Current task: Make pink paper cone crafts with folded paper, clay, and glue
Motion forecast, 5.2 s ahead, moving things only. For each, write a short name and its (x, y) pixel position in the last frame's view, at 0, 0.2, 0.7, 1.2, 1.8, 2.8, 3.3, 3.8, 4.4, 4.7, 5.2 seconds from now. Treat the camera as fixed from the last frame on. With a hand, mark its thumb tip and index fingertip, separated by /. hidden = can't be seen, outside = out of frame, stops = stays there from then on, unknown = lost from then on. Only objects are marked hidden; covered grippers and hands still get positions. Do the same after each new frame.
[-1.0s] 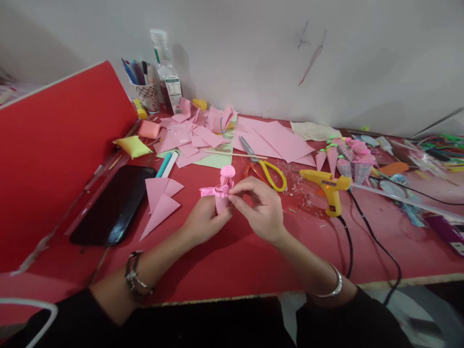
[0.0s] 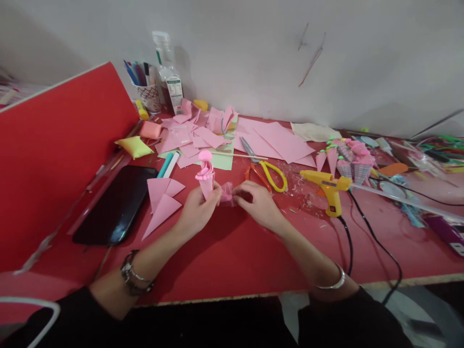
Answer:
pink paper cone craft with clay top: (207, 180) (208, 179) (210, 181) (212, 182) (214, 183) (219, 188) (219, 193) (215, 209) (220, 199) stops
small clear packet of pink beads: (226, 192) (225, 193) (227, 196) (226, 199) (233, 201) (233, 201) (233, 201) hidden hidden hidden hidden
left hand: (218, 191)/(215, 203) (218, 192)/(216, 203) (220, 193)/(220, 204) (221, 194)/(218, 205) (223, 194)/(220, 205) (227, 198)/(221, 211) (226, 204)/(225, 213) (233, 220)/(236, 220) (236, 213)/(228, 226) (232, 216)/(223, 226) (233, 212)/(220, 221)
right hand: (238, 197)/(232, 198) (233, 197)/(225, 194) (229, 203)/(225, 205) (228, 204)/(228, 205) (238, 187)/(242, 187) (238, 185)/(241, 190) (239, 185)/(238, 180) (239, 194)/(234, 192) (235, 205)/(231, 206) (232, 203)/(225, 206) (233, 201)/(226, 203)

